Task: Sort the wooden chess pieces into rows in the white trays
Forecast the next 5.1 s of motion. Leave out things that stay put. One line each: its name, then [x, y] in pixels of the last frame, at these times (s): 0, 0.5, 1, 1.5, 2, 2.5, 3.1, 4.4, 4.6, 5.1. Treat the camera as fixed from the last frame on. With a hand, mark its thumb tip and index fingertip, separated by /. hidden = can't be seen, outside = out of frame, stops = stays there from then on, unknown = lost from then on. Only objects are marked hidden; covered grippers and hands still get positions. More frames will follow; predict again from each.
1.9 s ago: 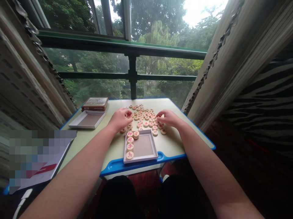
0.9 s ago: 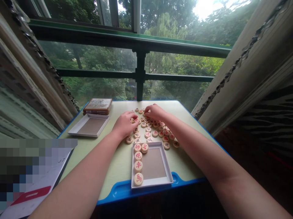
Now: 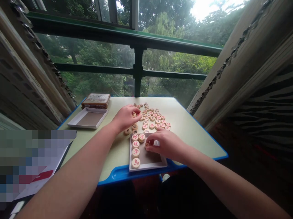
round wooden chess piece with red character: [147, 145] [147, 148] [143, 148] [142, 148] [142, 142] [142, 142] [142, 142] [142, 142] [142, 142] hidden
round wooden chess piece with red character: hidden hidden hidden hidden hidden hidden [143, 117] [147, 136] [147, 137] [141, 137]
left hand: [141, 116]/[140, 114] [141, 116]/[140, 114] [141, 118]/[140, 117] [141, 121]/[140, 119] [138, 120]/[141, 118] [138, 118]/[139, 114] [145, 122]/[144, 114] [132, 117]/[135, 117] stops
right hand: [148, 147]/[148, 145] [147, 151]/[149, 148] [145, 148]/[145, 148] [144, 148]/[145, 146] [151, 132]/[147, 133] [149, 125]/[145, 125] [145, 119]/[143, 116] [151, 139]/[147, 136] [151, 140]/[149, 136] [142, 140]/[142, 135]

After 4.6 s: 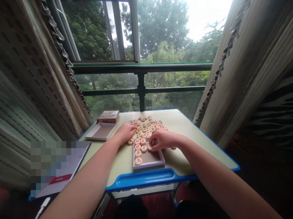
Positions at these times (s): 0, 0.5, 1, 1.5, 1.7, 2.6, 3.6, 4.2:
round wooden chess piece with red character: [150, 147] [144, 147] stops
round wooden chess piece with red character: hidden hidden hidden hidden hidden [146, 133] [148, 157] [144, 156]
right hand: [152, 149]/[151, 146] [144, 150]/[144, 145] [148, 133]/[146, 133] [144, 136]/[146, 134] [145, 135]/[145, 134] [144, 133]/[146, 131] [148, 158]/[152, 154] [146, 158]/[149, 156]

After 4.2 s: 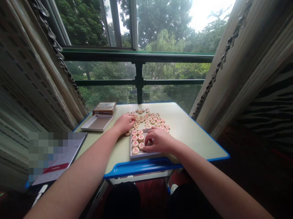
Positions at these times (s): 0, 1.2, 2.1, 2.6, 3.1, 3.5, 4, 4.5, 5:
right hand: [143, 148]/[147, 146] [165, 127]/[161, 127] [159, 126]/[159, 125] [142, 146]/[142, 144] [142, 146]/[143, 144] [142, 146]/[143, 144] [142, 146]/[144, 143] [156, 122]/[155, 122] [157, 125]/[153, 126]

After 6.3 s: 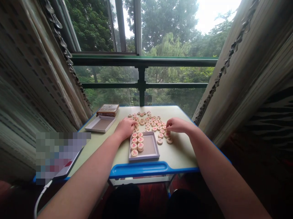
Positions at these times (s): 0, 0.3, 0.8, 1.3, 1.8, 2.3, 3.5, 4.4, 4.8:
round wooden chess piece with red character: [161, 136] [161, 136] [157, 133] [148, 151] [146, 153] [141, 153] stops
right hand: [168, 130]/[167, 130] [162, 132]/[164, 132] [156, 133]/[157, 133] [150, 152]/[151, 149] [150, 152]/[149, 152] [146, 151]/[148, 150] [157, 131]/[154, 129] [156, 131]/[158, 130] [155, 129]/[159, 128]

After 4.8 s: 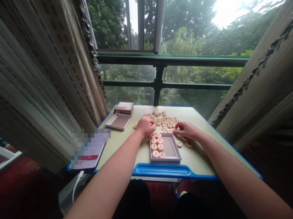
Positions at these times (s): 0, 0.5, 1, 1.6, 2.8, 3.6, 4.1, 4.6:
round wooden chess piece with red character: hidden [175, 129] [174, 130] [170, 143] [164, 153] [165, 151] [168, 140] [168, 140]
left hand: [154, 124]/[155, 127] [155, 124]/[156, 126] [156, 124]/[157, 127] [156, 126]/[158, 129] [157, 126]/[158, 129] [156, 128]/[157, 130] [157, 129]/[158, 131] [155, 131]/[157, 132]
right hand: [173, 131]/[177, 131] [173, 129]/[176, 130] [172, 130]/[175, 130] [170, 145]/[171, 142] [167, 158]/[167, 152] [169, 155]/[168, 150] [170, 143]/[170, 140] [170, 143]/[170, 141]

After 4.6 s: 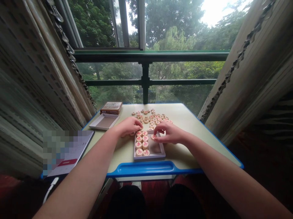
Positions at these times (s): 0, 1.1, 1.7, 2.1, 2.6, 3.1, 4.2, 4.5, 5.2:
round wooden chess piece with red character: [154, 137] [147, 151] stops
left hand: [140, 128]/[143, 130] [142, 130]/[143, 132] [142, 130]/[143, 132] [142, 131]/[143, 133] [142, 124]/[146, 123] [139, 121]/[143, 120] [140, 124]/[138, 123] [139, 124]/[139, 123] [139, 122]/[140, 120]
right hand: [153, 139]/[155, 137] [146, 154]/[149, 149] [147, 153]/[147, 150] [161, 122]/[160, 123] [161, 121]/[159, 121] [160, 122]/[159, 121] [162, 126]/[159, 124] stops

